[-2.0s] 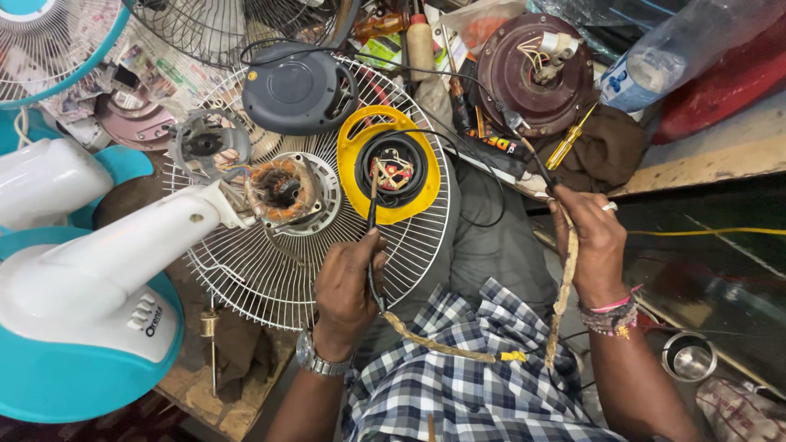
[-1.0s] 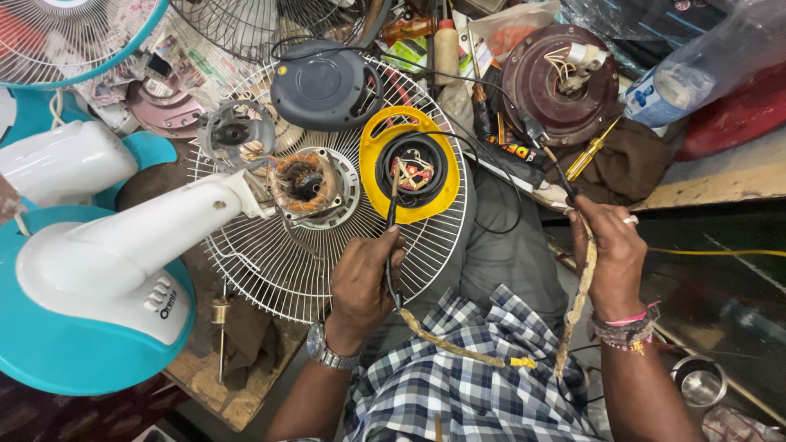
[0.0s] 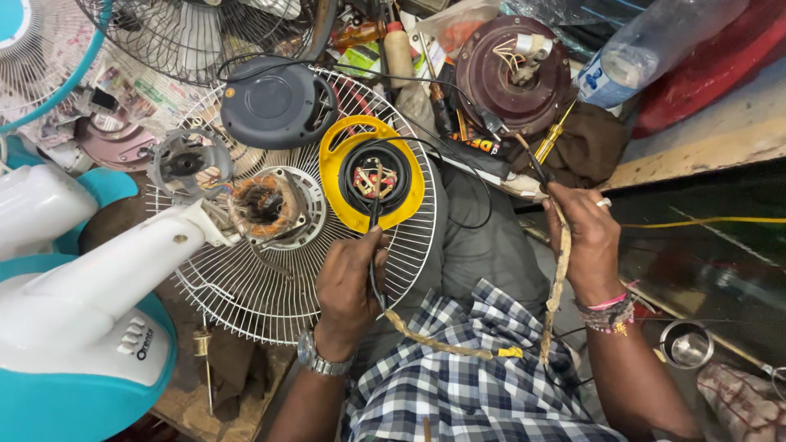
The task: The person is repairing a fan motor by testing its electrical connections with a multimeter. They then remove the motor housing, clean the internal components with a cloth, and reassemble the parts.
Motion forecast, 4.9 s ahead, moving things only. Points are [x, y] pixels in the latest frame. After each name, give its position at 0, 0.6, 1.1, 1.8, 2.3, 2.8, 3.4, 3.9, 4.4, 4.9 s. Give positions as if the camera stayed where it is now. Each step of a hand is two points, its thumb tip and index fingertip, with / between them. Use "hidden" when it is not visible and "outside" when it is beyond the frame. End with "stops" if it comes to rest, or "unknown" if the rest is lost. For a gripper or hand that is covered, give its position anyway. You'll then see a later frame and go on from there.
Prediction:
black-handled test probe with taped lead: [375, 212] [375, 215] [376, 215] [375, 217] [373, 219] [373, 221] [377, 220] [375, 222] [361, 230] [365, 230]
black-handled test probe with taped lead: [540, 173] [535, 173] [526, 179] [522, 177] [522, 177] [533, 173] stops
left hand: [387, 249]/[377, 228] [388, 250]/[378, 230] [388, 252]/[380, 230] [390, 254]/[379, 232] [386, 256]/[376, 235] [387, 256]/[377, 235] [390, 258]/[380, 237] [390, 259]/[379, 237] [378, 268]/[366, 249] [380, 267]/[369, 247]
right hand: [547, 202]/[553, 186] [542, 204]/[548, 185] [535, 211]/[538, 193] [534, 210]/[537, 194] [534, 209]/[539, 193] [543, 204]/[548, 189] stops

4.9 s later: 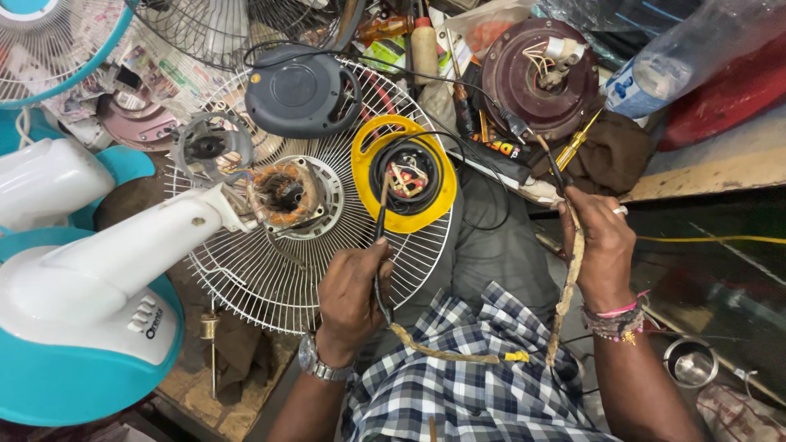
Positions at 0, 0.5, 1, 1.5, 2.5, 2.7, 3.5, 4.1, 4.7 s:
black-handled test probe with taped lead: [381, 222] [381, 222] [377, 221] [361, 221] [374, 216] stops
black-handled test probe with taped lead: [558, 174] [548, 174] [482, 212] [447, 222] [525, 203] [558, 170] [537, 179] [523, 190] [522, 189]
left hand: [393, 261]/[384, 240] [396, 256]/[386, 237] [392, 257]/[381, 237] [377, 259]/[366, 239] [386, 251]/[378, 233] stops
right hand: [562, 206]/[572, 191] [553, 210]/[557, 194] [499, 249]/[498, 229] [470, 263]/[464, 242] [537, 232]/[537, 213] [562, 205]/[569, 185] [543, 214]/[547, 194] [530, 215]/[530, 198] [533, 217]/[535, 199]

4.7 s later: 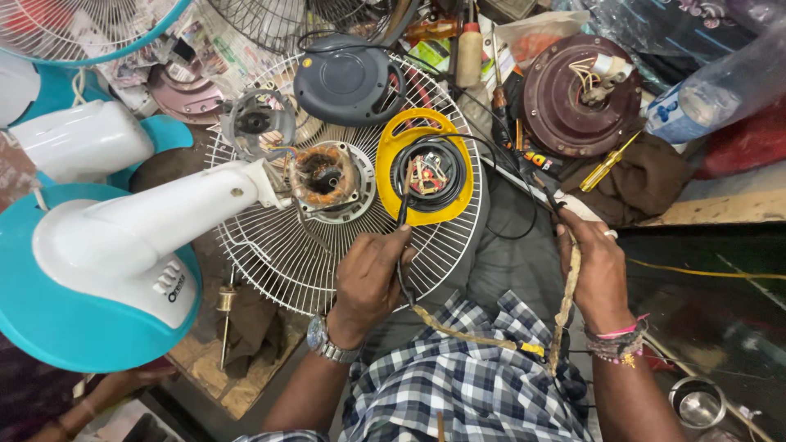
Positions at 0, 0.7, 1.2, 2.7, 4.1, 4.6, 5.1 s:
black-handled test probe with taped lead: [403, 210] [409, 211] [410, 211] [411, 218] [424, 212] stops
left hand: [415, 248]/[406, 224] [420, 251]/[412, 226] [421, 249]/[414, 226] [420, 253]/[416, 227] [433, 250]/[428, 222] stops

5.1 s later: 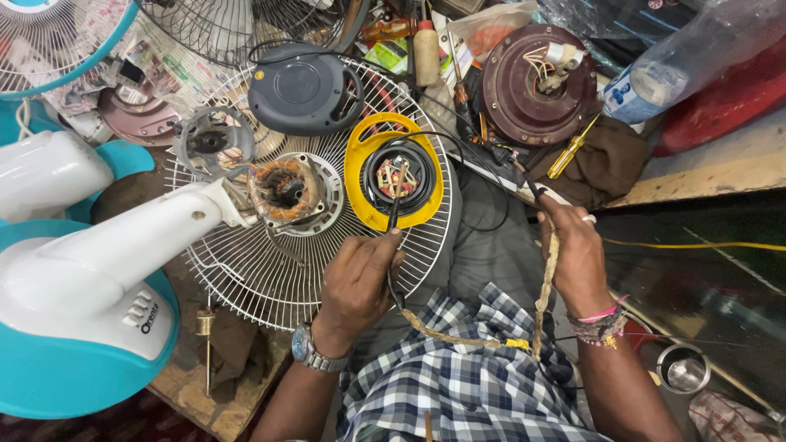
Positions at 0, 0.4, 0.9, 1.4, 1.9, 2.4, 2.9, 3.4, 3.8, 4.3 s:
black-handled test probe with taped lead: [394, 214] [396, 212] [384, 221] [386, 216] [385, 216] [385, 215] [386, 216] [386, 216] [390, 229] [460, 225]
black-handled test probe with taped lead: [532, 187] [533, 188] [522, 201] [526, 197] [520, 198] [518, 197] [519, 196] [519, 197] [524, 198] [540, 207]
left hand: [406, 252]/[399, 226] [407, 251]/[400, 224] [398, 259]/[388, 233] [398, 253]/[391, 228] [398, 255]/[392, 230] [399, 255]/[392, 228] [401, 254]/[393, 228] [402, 256]/[393, 228] [410, 268]/[404, 246] [484, 288]/[487, 253]
right hand: [540, 218]/[543, 198] [540, 222]/[542, 199] [530, 233]/[533, 213] [536, 229]/[539, 209] [528, 230]/[530, 211] [528, 231]/[531, 211] [529, 230]/[531, 209] [527, 230]/[530, 208] [527, 240]/[528, 220] [548, 267]/[538, 242]

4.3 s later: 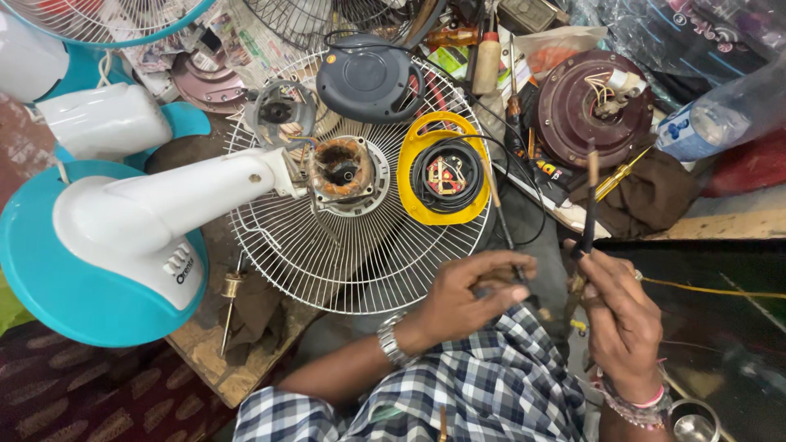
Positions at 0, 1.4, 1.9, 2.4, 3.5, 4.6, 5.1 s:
black-handled test probe with taped lead: [505, 230] [564, 263] [588, 254] [631, 163] hidden hidden hidden
black-handled test probe with taped lead: [589, 223] [571, 263] [596, 255] [644, 156] hidden hidden hidden
black power cord with plug: [529, 201] [529, 201] [529, 201] [529, 201] [535, 192] [507, 160] [498, 146]
left hand: [519, 295]/[527, 261] [578, 302]/[577, 293] [597, 303]/[597, 295] [649, 212]/[618, 168] [445, 241]/[444, 227] [424, 231]/[411, 208] [425, 235]/[404, 223]

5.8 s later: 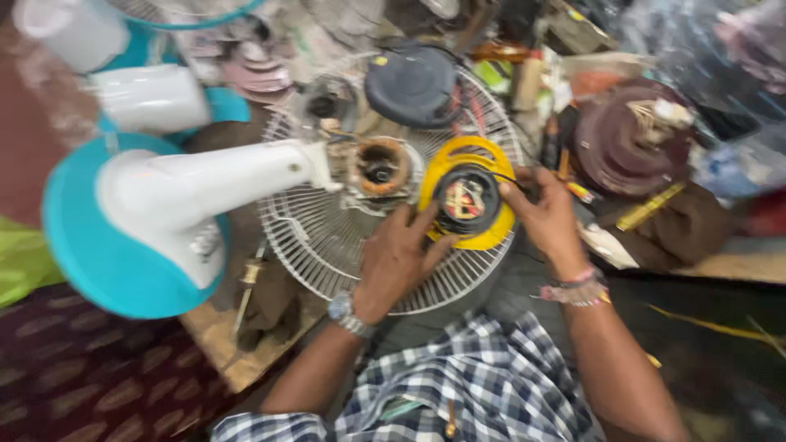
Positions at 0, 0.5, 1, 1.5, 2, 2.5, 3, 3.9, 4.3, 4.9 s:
black power cord with plug: [516, 183] [565, 212] [548, 227] [533, 241] [523, 175] [520, 219] [550, 256] [524, 194] [494, 251] [507, 248]
left hand: [453, 240]/[434, 200] [487, 268]/[487, 215] [480, 267]/[481, 217] [449, 220]/[439, 189] [435, 218]/[420, 180] [461, 240]/[451, 197] [460, 254]/[450, 197] [465, 253]/[448, 195] [466, 248]/[451, 190] [425, 404]/[526, 359]
right hand: [499, 182]/[506, 167] [706, 180]/[689, 179] unknown

